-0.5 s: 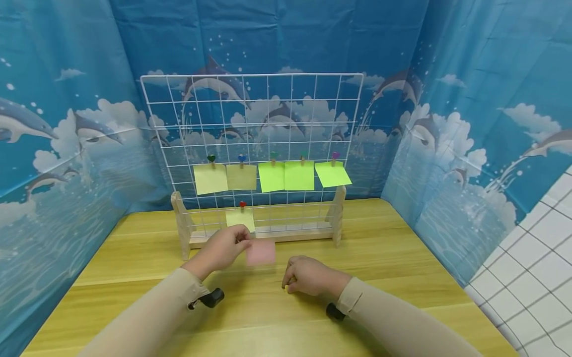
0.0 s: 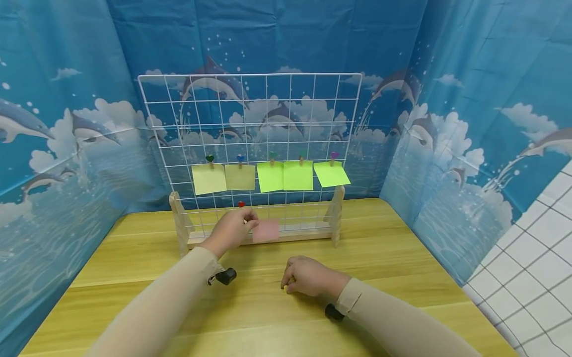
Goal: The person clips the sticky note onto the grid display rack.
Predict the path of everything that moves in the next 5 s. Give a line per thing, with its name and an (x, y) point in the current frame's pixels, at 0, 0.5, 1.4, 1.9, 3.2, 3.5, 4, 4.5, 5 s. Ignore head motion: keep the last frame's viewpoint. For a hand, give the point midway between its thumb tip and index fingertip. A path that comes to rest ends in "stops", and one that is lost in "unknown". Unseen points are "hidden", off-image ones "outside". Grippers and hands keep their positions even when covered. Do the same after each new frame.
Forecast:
pink sticky note: (265, 231) (269, 222) (275, 218) stops
small wooden clip with yellow pin: (285, 288) (285, 288) (285, 288) (285, 288) (286, 283) (289, 264) (289, 245) (288, 226) (285, 211)
left hand: (268, 224) (272, 215) (277, 207) stops
right hand: (293, 290) (293, 290) (293, 290) (292, 290) (293, 282) (295, 264) (296, 245) (297, 223) (294, 210)

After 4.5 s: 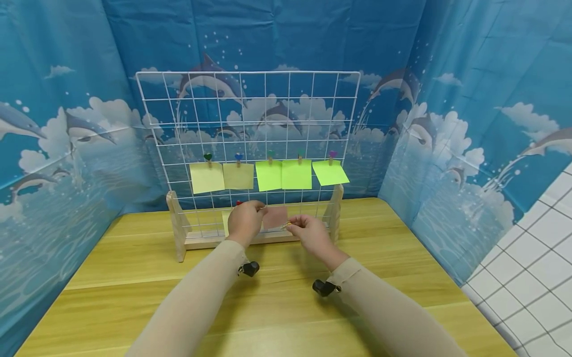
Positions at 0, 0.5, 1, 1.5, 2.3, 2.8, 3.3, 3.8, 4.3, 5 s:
small wooden clip with yellow pin: (286, 226) (284, 211) (280, 205) stops
right hand: (296, 223) (293, 210) (288, 204) (287, 204) (285, 202) stops

